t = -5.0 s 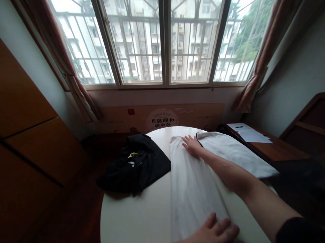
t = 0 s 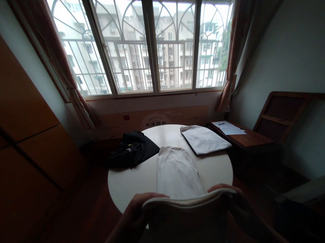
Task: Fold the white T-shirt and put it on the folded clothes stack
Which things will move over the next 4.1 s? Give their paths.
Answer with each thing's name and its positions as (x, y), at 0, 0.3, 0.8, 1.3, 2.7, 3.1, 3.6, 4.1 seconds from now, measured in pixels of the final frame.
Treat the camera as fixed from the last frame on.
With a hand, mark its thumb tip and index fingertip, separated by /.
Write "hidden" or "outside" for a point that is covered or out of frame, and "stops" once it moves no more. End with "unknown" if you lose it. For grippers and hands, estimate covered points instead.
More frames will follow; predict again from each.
white T-shirt: (180, 192) (181, 181) (178, 180) (177, 176) stops
left hand: (153, 209)/(162, 202) (161, 153)/(163, 160) (164, 146)/(164, 149) (171, 166)/(173, 167) (197, 206)/(206, 200) (197, 212)/(205, 205) (166, 200)/(173, 187) (161, 193)/(169, 193)
right hand: (225, 198)/(211, 195) (197, 152)/(193, 157) (185, 147)/(183, 145) unknown

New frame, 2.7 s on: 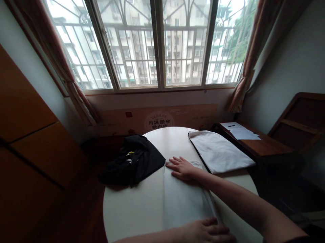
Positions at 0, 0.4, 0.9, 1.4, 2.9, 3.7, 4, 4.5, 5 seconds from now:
white T-shirt: (187, 199) (187, 199) (187, 199) (189, 201) outside (221, 141) (219, 123) (211, 115) (212, 136)
left hand: outside outside outside/(189, 236) (172, 242)/(183, 241) outside (211, 114)/(208, 118) (214, 105)/(212, 108) (210, 98)/(207, 104) (217, 145)/(217, 148)
right hand: (172, 175)/(166, 165) (171, 171)/(166, 163) outside/(208, 218) outside/(208, 228) outside (261, 119)/(250, 119) (244, 108)/(240, 107) (229, 103)/(227, 102) (234, 137)/(232, 138)

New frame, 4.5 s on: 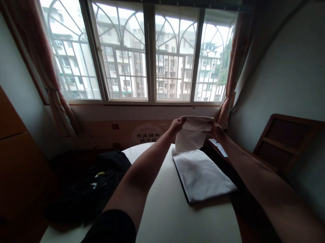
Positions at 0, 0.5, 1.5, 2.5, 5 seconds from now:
white T-shirt: (193, 134) (194, 157) (196, 171) stops
left hand: (189, 118)/(187, 123) (196, 168)/(197, 171) (207, 209)/(208, 191) (207, 213)/(207, 192) unknown
right hand: (208, 123)/(207, 122) (215, 159)/(213, 160) (195, 172)/(190, 163) (176, 152)/(176, 147) (205, 164)/(204, 155)

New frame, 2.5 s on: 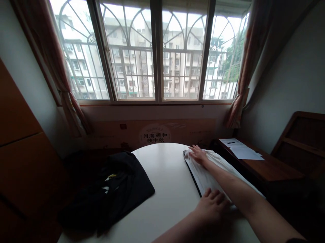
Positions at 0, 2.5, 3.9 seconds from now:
right hand: (189, 154)/(188, 149) (227, 169)/(224, 159) (170, 206)/(179, 209)

